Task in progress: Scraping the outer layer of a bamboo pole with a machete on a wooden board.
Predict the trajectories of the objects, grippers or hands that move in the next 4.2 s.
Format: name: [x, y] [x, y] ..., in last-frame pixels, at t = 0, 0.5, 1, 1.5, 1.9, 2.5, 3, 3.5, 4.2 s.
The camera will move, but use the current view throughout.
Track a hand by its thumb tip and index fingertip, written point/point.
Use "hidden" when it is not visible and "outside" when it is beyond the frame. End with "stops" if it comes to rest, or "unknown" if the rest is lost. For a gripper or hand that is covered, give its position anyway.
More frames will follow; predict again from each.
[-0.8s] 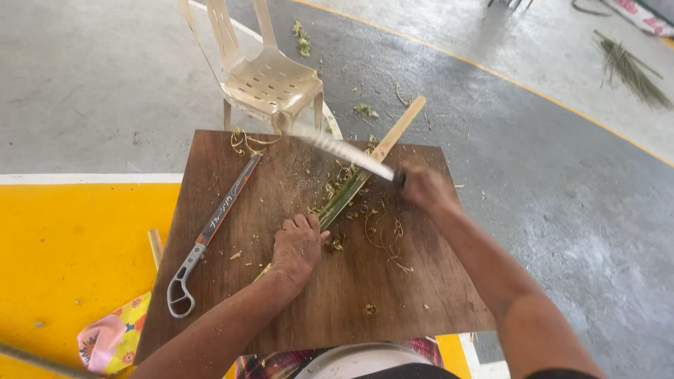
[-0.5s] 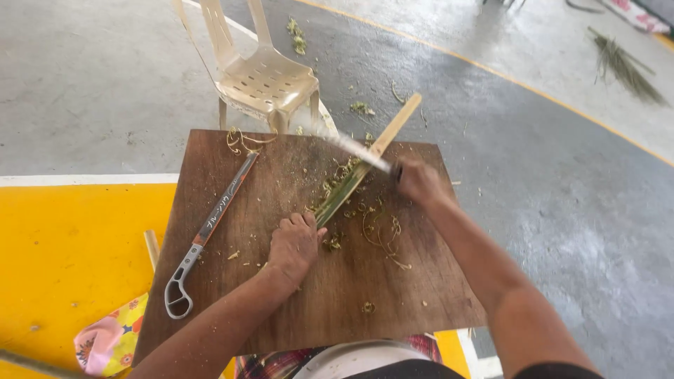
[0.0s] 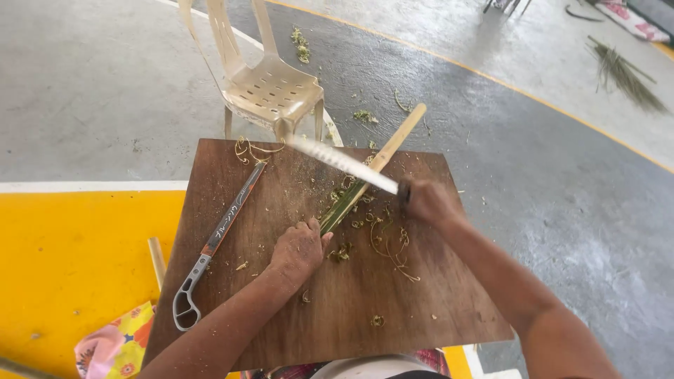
machete with perforated blade: [353, 166] [379, 142] [377, 151] [353, 169] [384, 165] [388, 168] [389, 167] [405, 142] [399, 135]
left hand: [329, 234]/[309, 234] [331, 236]/[308, 222] [333, 242]/[309, 235] [334, 244]/[310, 230] [333, 241]/[312, 243] [334, 245]/[309, 246] stops
right hand: [411, 190]/[411, 182] [411, 179]/[417, 176] [416, 181]/[416, 177] [407, 186]/[409, 185] [416, 187]/[416, 188] [422, 188]/[422, 180] [429, 187]/[430, 185] [437, 182]/[440, 180] [419, 158]/[430, 157]

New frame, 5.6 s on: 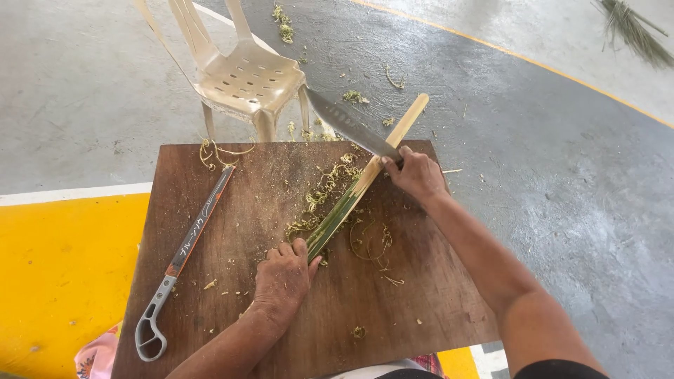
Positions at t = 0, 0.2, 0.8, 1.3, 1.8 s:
machete with perforated blade: [360, 134] [382, 114] [359, 133] [387, 116] [362, 139]
right hand: [389, 155]/[402, 160] [396, 141]/[408, 147] [391, 155]/[405, 157] [400, 151]/[409, 155] [392, 165]/[406, 166]

